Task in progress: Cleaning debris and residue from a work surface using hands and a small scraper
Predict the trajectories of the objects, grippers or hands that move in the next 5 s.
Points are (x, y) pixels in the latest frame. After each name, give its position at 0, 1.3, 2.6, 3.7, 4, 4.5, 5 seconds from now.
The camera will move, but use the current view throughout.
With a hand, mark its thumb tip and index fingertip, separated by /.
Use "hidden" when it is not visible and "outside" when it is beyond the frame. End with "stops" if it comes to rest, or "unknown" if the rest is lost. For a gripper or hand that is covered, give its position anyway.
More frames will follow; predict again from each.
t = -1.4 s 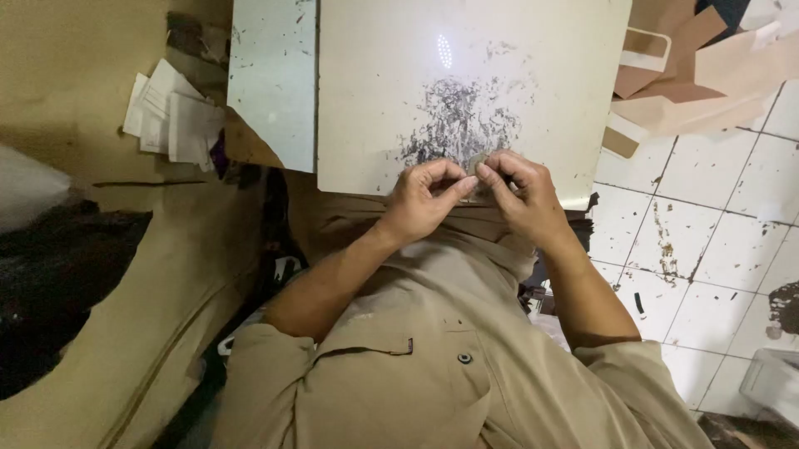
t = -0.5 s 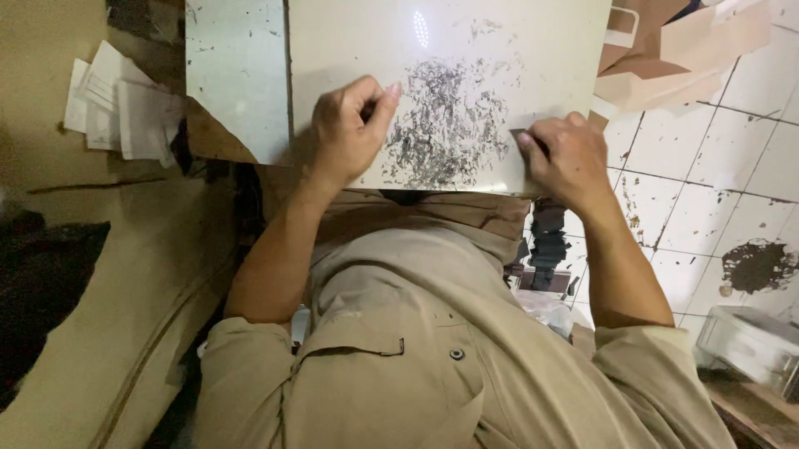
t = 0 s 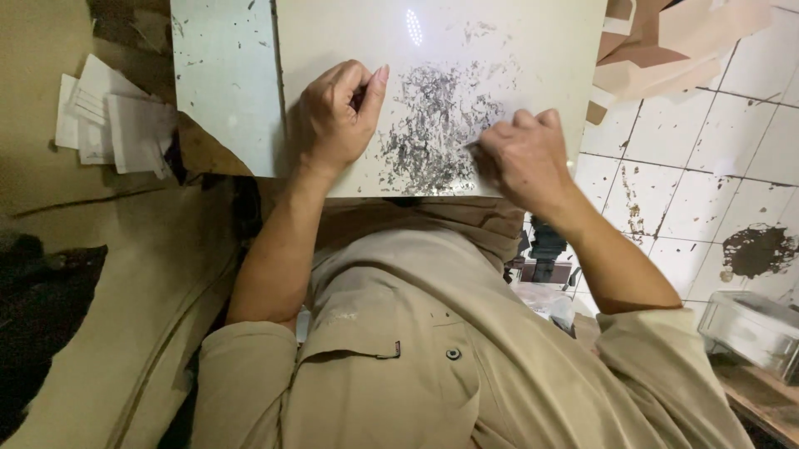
small dark metal scraper blade: (476, 147) (513, 90) (538, 45) (424, 80) (419, 86) (443, 74) (414, 118)
left hand: (382, 75)/(364, 102) (395, 85)/(384, 98) (496, 221)/(517, 193) (351, 56)/(368, 7) (348, 59)/(367, 7) (346, 59)/(370, 9) (353, 55)/(368, 7)
right hand: (467, 158)/(492, 159) (519, 96)/(516, 93) (546, 46)/(553, 54) (449, 70)/(443, 79) (429, 88)/(435, 81) (447, 81)/(458, 85) (427, 108)/(439, 119)

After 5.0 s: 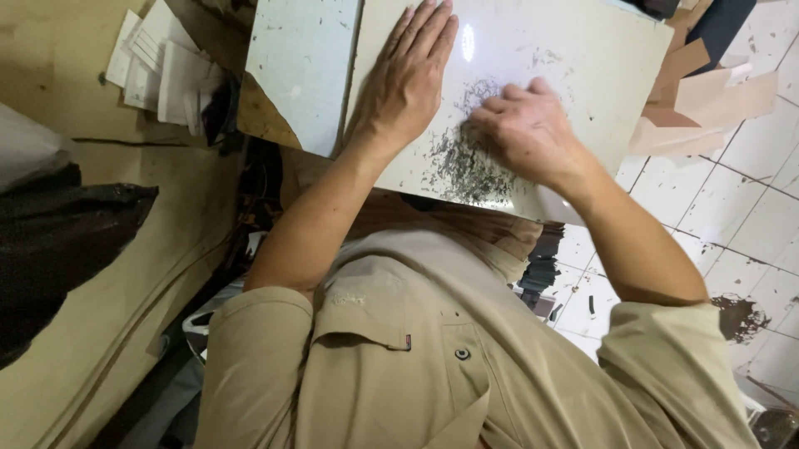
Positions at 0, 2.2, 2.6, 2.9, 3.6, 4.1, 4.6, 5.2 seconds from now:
small dark metal scraper blade: (472, 128) (531, 82) (542, 76) (530, 74) (456, 107) (534, 96) (506, 145) (515, 144)
right hand: (487, 122)/(495, 135) (548, 78)/(545, 103) (541, 74)/(550, 102) (531, 73)/(525, 97) (480, 104)/(466, 109) (539, 95)/(540, 105) (516, 150)/(517, 149) (539, 137)/(542, 165)

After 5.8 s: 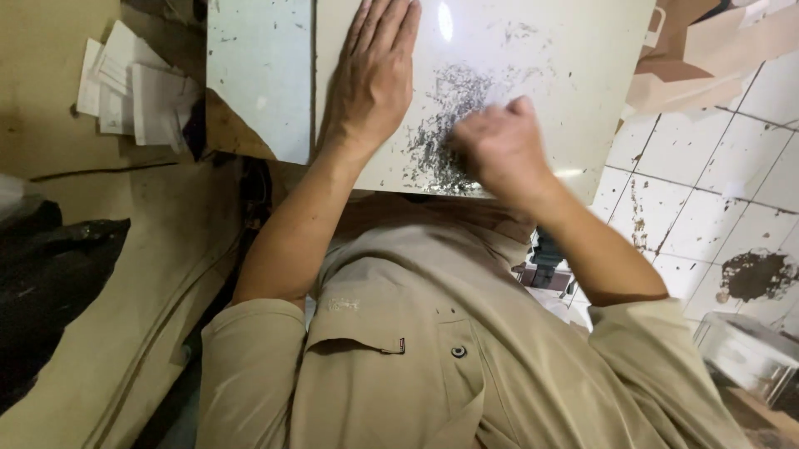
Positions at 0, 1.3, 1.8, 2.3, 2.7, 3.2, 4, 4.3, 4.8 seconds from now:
small dark metal scraper blade: (454, 141) (470, 71) (445, 174) (440, 177) (432, 184) (470, 177) (461, 192) (551, 139) (503, 148)
left hand: (396, 48)/(413, 5) (395, 48)/(412, 3) (397, 50)/(413, 4) (400, 48)/(413, 3) (399, 48)/(415, 0) (402, 47)/(414, 3) (444, 85)/(441, 30) (472, 255)/(482, 235) (429, 57)/(433, 12)
right hand: (473, 124)/(475, 156) (471, 61)/(488, 71) (457, 158)/(450, 156) (449, 166)/(446, 170) (442, 174)/(440, 181) (491, 168)/(473, 169) (470, 192)/(463, 192) (548, 144)/(560, 150) (509, 143)/(515, 159)

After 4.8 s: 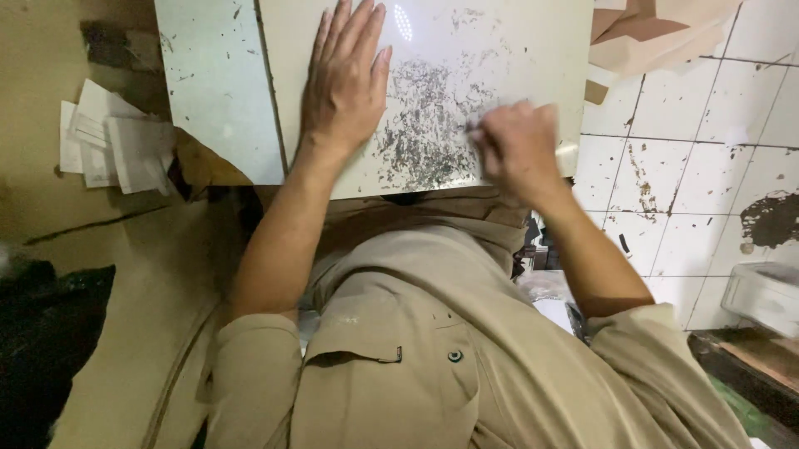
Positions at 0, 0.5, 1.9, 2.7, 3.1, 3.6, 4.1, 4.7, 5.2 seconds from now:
small dark metal scraper blade: (473, 131) (510, 101) (479, 135) (455, 136) (517, 118) (455, 150) (495, 147) (467, 161) (479, 168)
right hand: (478, 126)/(488, 141) (490, 112)/(511, 131) (473, 137)/(493, 139) (468, 123)/(474, 136) (506, 127)/(518, 140) (455, 152)/(475, 159) (476, 149)/(499, 166) (464, 162)/(484, 182) (480, 172)/(484, 190)

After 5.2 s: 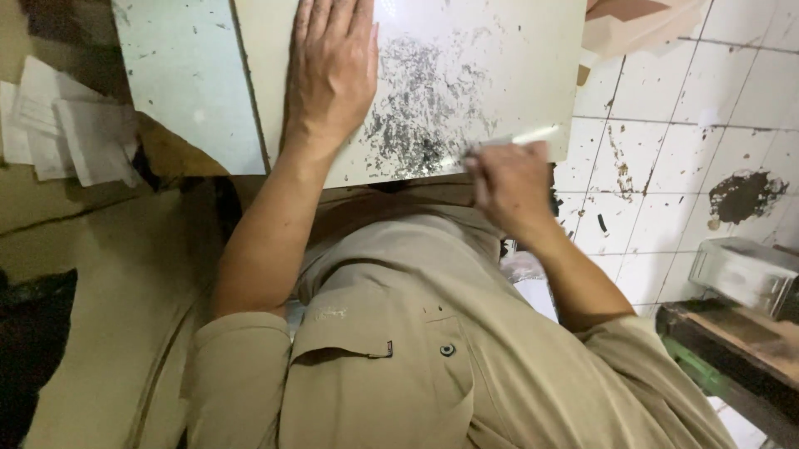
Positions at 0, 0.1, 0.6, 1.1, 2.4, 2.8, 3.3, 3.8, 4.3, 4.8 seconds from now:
small dark metal scraper blade: (469, 157) (431, 168) (524, 107) (465, 126) (375, 58) (384, 57) (359, 13) (391, 65) hidden hidden
left hand: (373, 36)/outside (371, 34)/outside (375, 37)/outside (373, 37)/outside (373, 68)/(371, 74) (384, 66)/(371, 69) (348, 30)/(352, 67) (383, 75)/(381, 92) (369, 56)/(360, 63) (374, 61)/(374, 83)
right hand: (471, 162)/(475, 180) (443, 168)/(450, 180) (511, 115)/(525, 136) (473, 123)/(486, 143) (423, 101)/(419, 86) (526, 69)/(526, 61) (526, 71)/(525, 62) (535, 65)/(533, 55) stops

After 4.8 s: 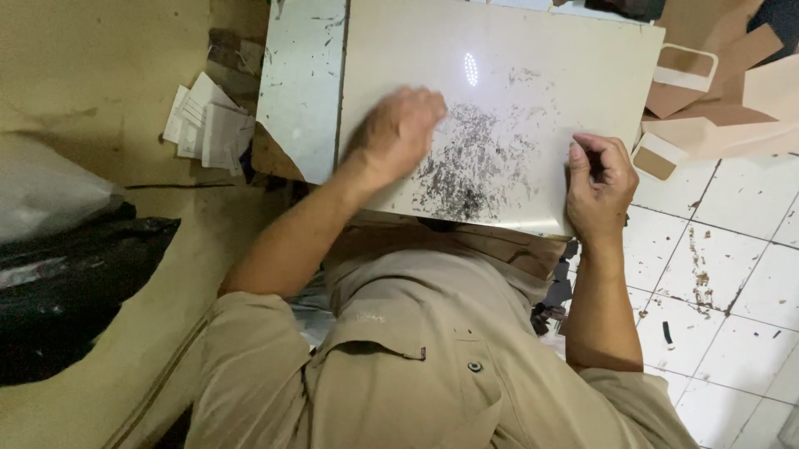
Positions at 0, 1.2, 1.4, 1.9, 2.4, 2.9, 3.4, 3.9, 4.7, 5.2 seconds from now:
small dark metal scraper blade: hidden hidden (428, 126) (423, 129) (419, 131) hidden hidden hidden (459, 123) hidden
left hand: (439, 116)/(436, 133) (442, 168)/(441, 173) (425, 146)/(425, 156) (442, 175)/(441, 179) (417, 139)/(407, 147) (437, 186)/(434, 188) (411, 150)/(404, 158) (419, 172)/(422, 178) (456, 126)/(452, 148) (461, 153)/(465, 169)
right hand: (576, 143)/(576, 137) (513, 153)/(517, 137) (511, 153)/(518, 137) (492, 170)/(502, 140) (443, 203)/(452, 149) (551, 159)/(547, 139) (539, 164)/(543, 142) (537, 164)/(543, 144) (539, 161)/(546, 142) (544, 158)/(548, 141)

